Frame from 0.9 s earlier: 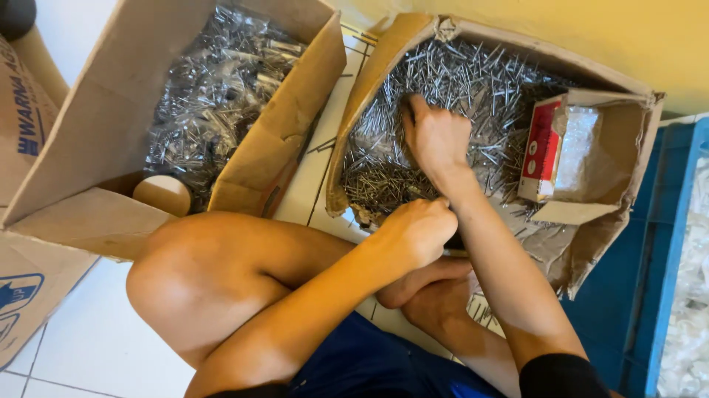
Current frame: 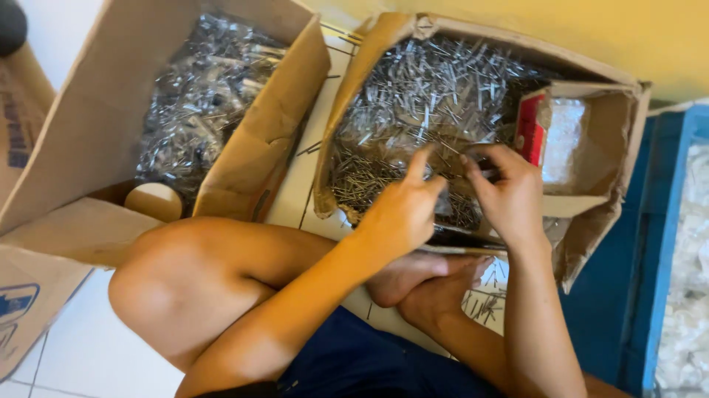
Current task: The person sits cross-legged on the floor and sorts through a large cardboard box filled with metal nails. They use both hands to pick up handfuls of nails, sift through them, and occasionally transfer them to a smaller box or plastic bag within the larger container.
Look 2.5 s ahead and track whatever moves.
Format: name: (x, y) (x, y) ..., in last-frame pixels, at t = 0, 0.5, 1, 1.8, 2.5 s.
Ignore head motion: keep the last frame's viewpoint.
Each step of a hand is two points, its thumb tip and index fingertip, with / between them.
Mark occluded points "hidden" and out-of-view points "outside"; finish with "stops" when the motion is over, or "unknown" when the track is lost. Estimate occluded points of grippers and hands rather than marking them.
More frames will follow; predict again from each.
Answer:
small bunch of metal nails: (479, 164) (482, 173) (470, 163) (459, 163) (460, 152)
left hand: (420, 213)/(437, 197) (428, 204)/(453, 182) (431, 196)/(455, 169) (434, 197)/(458, 175) (433, 193)/(460, 176)
right hand: (460, 161)/(464, 155) (476, 177)/(473, 167) (458, 166)/(456, 153) (453, 162)/(451, 155) (466, 150)/(459, 149)

